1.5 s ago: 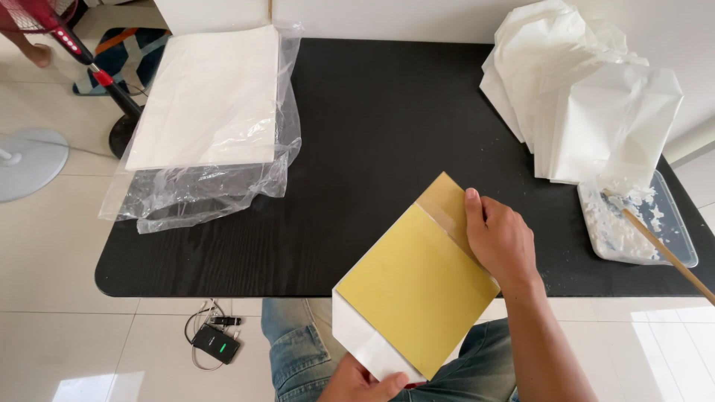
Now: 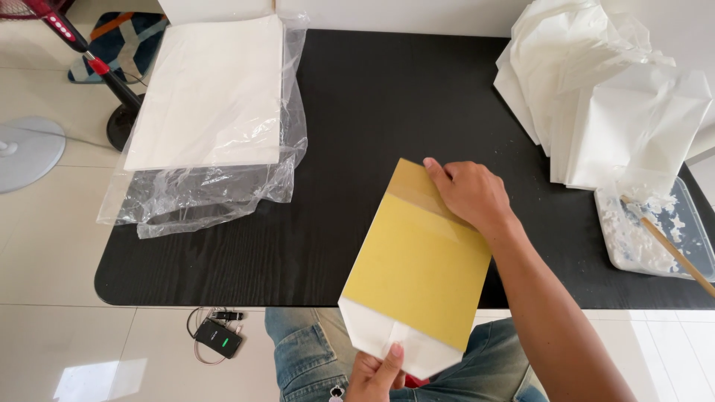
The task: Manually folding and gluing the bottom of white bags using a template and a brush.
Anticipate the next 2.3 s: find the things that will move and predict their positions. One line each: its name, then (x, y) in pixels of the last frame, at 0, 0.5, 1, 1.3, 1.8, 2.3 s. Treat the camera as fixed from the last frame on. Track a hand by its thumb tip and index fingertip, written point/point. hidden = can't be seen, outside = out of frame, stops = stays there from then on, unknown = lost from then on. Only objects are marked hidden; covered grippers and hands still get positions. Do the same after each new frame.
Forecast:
yellow cardboard template: (421, 257) (434, 200) (402, 161) (413, 195) stops
white paper bag: (399, 338) (391, 288) (381, 217) (704, 70) (636, 125) outside
right hand: (432, 156)/(455, 192) (463, 111)/(472, 145) (428, 139)/(446, 123) (438, 146)/(446, 124) (485, 105)/(479, 92) (537, 66)/(499, 51)

